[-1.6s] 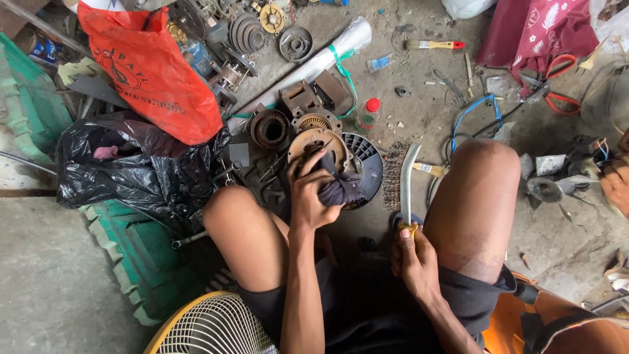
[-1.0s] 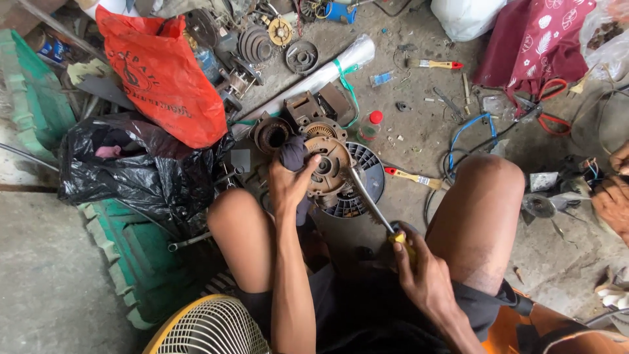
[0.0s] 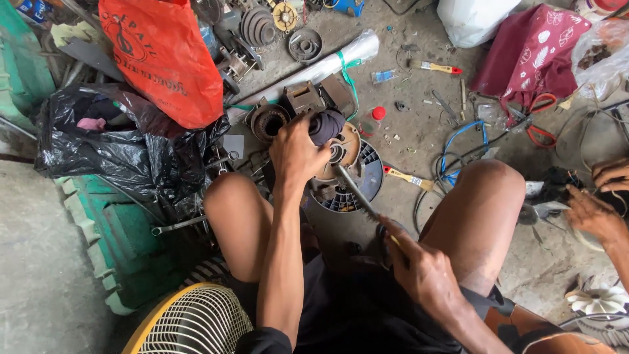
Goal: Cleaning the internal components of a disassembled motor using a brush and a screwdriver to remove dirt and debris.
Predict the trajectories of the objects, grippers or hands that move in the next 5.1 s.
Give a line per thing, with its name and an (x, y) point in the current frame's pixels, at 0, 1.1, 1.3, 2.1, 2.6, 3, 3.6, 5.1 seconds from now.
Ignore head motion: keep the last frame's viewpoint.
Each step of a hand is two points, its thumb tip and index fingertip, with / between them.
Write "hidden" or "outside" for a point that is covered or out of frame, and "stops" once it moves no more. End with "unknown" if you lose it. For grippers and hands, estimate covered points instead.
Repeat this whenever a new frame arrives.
wire brush with yellow handle: (370, 208) (384, 197) (371, 201) (364, 191) (367, 202) (366, 193) (362, 181) (370, 210)
round rusty metal motor end plate: (334, 152) (328, 160) (323, 172) (319, 177) (319, 176) (319, 173) (320, 173) (322, 178)
dark purple-grey cloth rag: (325, 128) (320, 136) (301, 162) (290, 176) (296, 178) (291, 175) (289, 174) (293, 182)
left hand: (326, 144)/(315, 119) (323, 155)/(307, 145) (311, 171)/(297, 160) (305, 176)/(281, 186) (305, 182)/(293, 171) (303, 177)/(295, 174) (302, 178)/(293, 182) (306, 178)/(298, 177)
right hand: (393, 247)/(386, 215) (398, 231)/(397, 201) (386, 234)/(383, 205) (379, 220)/(374, 192) (383, 227)/(378, 198) (377, 221)/(369, 203) (378, 207)/(365, 190) (392, 247)/(383, 213)

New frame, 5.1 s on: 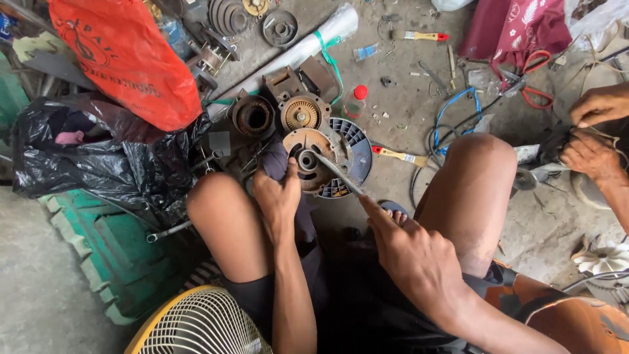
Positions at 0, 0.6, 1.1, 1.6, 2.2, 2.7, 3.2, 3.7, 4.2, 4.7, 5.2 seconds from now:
wire brush with yellow handle: (356, 190) (359, 183) (356, 184) (349, 167) (342, 164) (351, 165) (343, 170) (364, 182) (359, 174) (366, 171) (364, 173)
left hand: (291, 162)/(283, 162) (294, 163)/(288, 160) (293, 154)/(287, 157) (294, 159)/(289, 162) (295, 166)/(290, 170) (296, 165)/(291, 167) (295, 162)/(294, 165) (296, 162)/(292, 163) (297, 163)/(294, 163) stops
right hand: (380, 226)/(368, 191) (382, 226)/(370, 186) (374, 219)/(366, 202) (368, 197)/(358, 177) (365, 190)/(350, 173) (363, 191)/(355, 172) (359, 196)/(347, 176) (387, 216)/(378, 202) (388, 211)/(369, 192) (392, 208)/(383, 190) (392, 214)/(377, 191)

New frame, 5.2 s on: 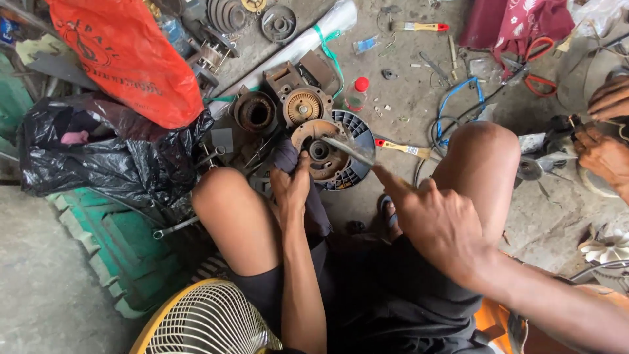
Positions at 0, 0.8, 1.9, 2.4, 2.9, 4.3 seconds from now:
wire brush with yellow handle: (368, 161) (352, 150) (354, 153) (355, 153) (356, 152) (370, 152)
right hand: (397, 201)/(381, 179) (375, 179)/(359, 155) (391, 182)/(363, 159) (392, 182)/(366, 160) (390, 174)/(363, 157) (411, 178)/(377, 156)

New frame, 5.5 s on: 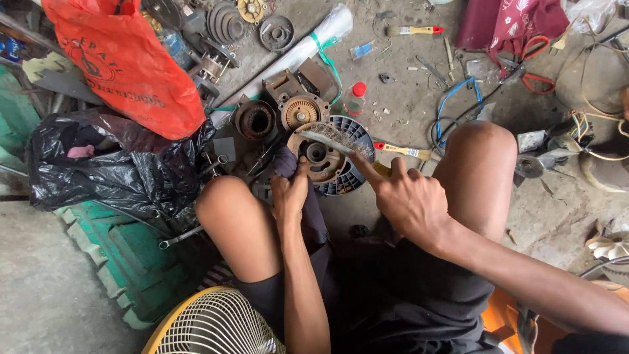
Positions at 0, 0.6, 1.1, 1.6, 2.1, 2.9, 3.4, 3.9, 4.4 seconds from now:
wire brush with yellow handle: (350, 151) (354, 151) (348, 152) (343, 155) (344, 153) (362, 168) (358, 167) (352, 136) (341, 119)
round rusty metal motor end plate: (316, 152) (316, 156) (315, 155) (311, 154) (312, 154) (311, 156) (313, 155) (304, 154) (298, 155)
dark purple-grey cloth rag: (287, 167) (285, 167) (285, 166) (282, 167) (282, 168) (281, 168) (283, 166) (275, 170) (297, 200)
left hand: (303, 160)/(303, 166) (303, 160)/(302, 164) (302, 160)/(299, 166) (300, 159)/(300, 170) (300, 158)/(297, 164) (298, 160)/(295, 163) (297, 160)/(292, 162) (293, 160)/(289, 160) (287, 166)/(280, 161)
right hand: (384, 176)/(355, 153) (383, 170)/(362, 158) (382, 172)/(357, 154) (380, 183)/(350, 158) (376, 177)/(349, 160) (392, 211)/(376, 181) (387, 209)/(369, 181) (364, 164)/(361, 133) (313, 158)/(341, 136)

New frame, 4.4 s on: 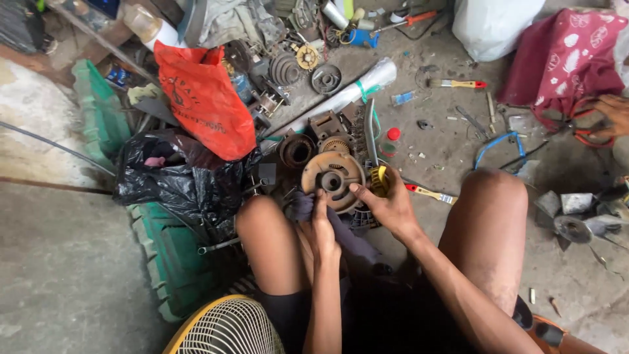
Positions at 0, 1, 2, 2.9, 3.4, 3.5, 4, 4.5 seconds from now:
wire brush with yellow handle: (374, 154) (387, 144) (398, 135) (394, 135) (405, 128) (404, 130) (404, 133) (394, 137)
round rusty metal motor end plate: (332, 182) (378, 192) (374, 181) (377, 186) (382, 179) (382, 181) (378, 174) (373, 184)
dark purple-grey cloth rag: (326, 220) (361, 181) (325, 202) (349, 183) (303, 181) (297, 170) (322, 165) (353, 166)
left hand: (320, 190)/(318, 186) (371, 170)/(366, 154) (313, 188)/(307, 173) (359, 171)/(352, 161) (301, 160)/(288, 148) (298, 150)/(286, 142) (336, 173)/(313, 147) (366, 164)/(351, 152)
right hand: (344, 186)/(374, 170) (388, 180)/(394, 157) (386, 177)/(401, 148) (388, 178)/(403, 150) (400, 168)/(409, 146) (399, 169)/(407, 147) (395, 167)/(409, 144) (387, 180)/(401, 150)

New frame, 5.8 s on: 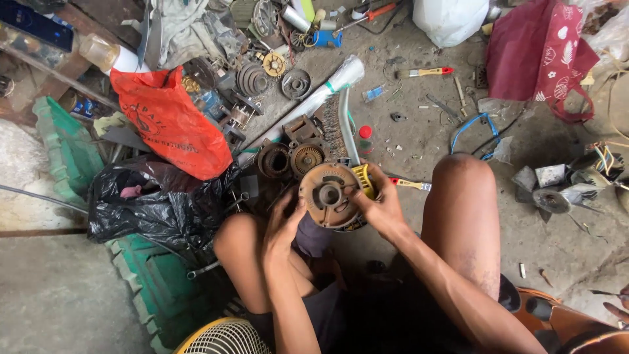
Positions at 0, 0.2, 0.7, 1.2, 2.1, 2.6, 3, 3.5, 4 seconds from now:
wire brush with yellow handle: (351, 152) (334, 155) (332, 182) (319, 194) (360, 168) (381, 146) (397, 164) (391, 172) hidden
round rusty metal motor end plate: (329, 195) (318, 199) (305, 186) (312, 183) (310, 185) (315, 187) (315, 187) (315, 188) (320, 190)
dark purple-grey cloth rag: (311, 231) (312, 237) (303, 227) (308, 222) (306, 223) (304, 223) (299, 226) (303, 243) (308, 239)
left hand: (302, 203)/(296, 194) (296, 197)/(306, 202) (291, 196)/(296, 198) (294, 197)/(297, 200) (301, 193)/(288, 191) (289, 192)/(274, 185) (283, 204)/(279, 189) (300, 205)/(296, 207) (301, 202)/(297, 204)
right hand: (344, 191)/(353, 168) (327, 193)/(340, 169) (347, 199)/(342, 178) (340, 213)/(327, 200) (371, 190)/(370, 169) (388, 181)/(389, 159) (393, 185)/(393, 168) (390, 197)/(393, 178) (398, 197)/(401, 187)

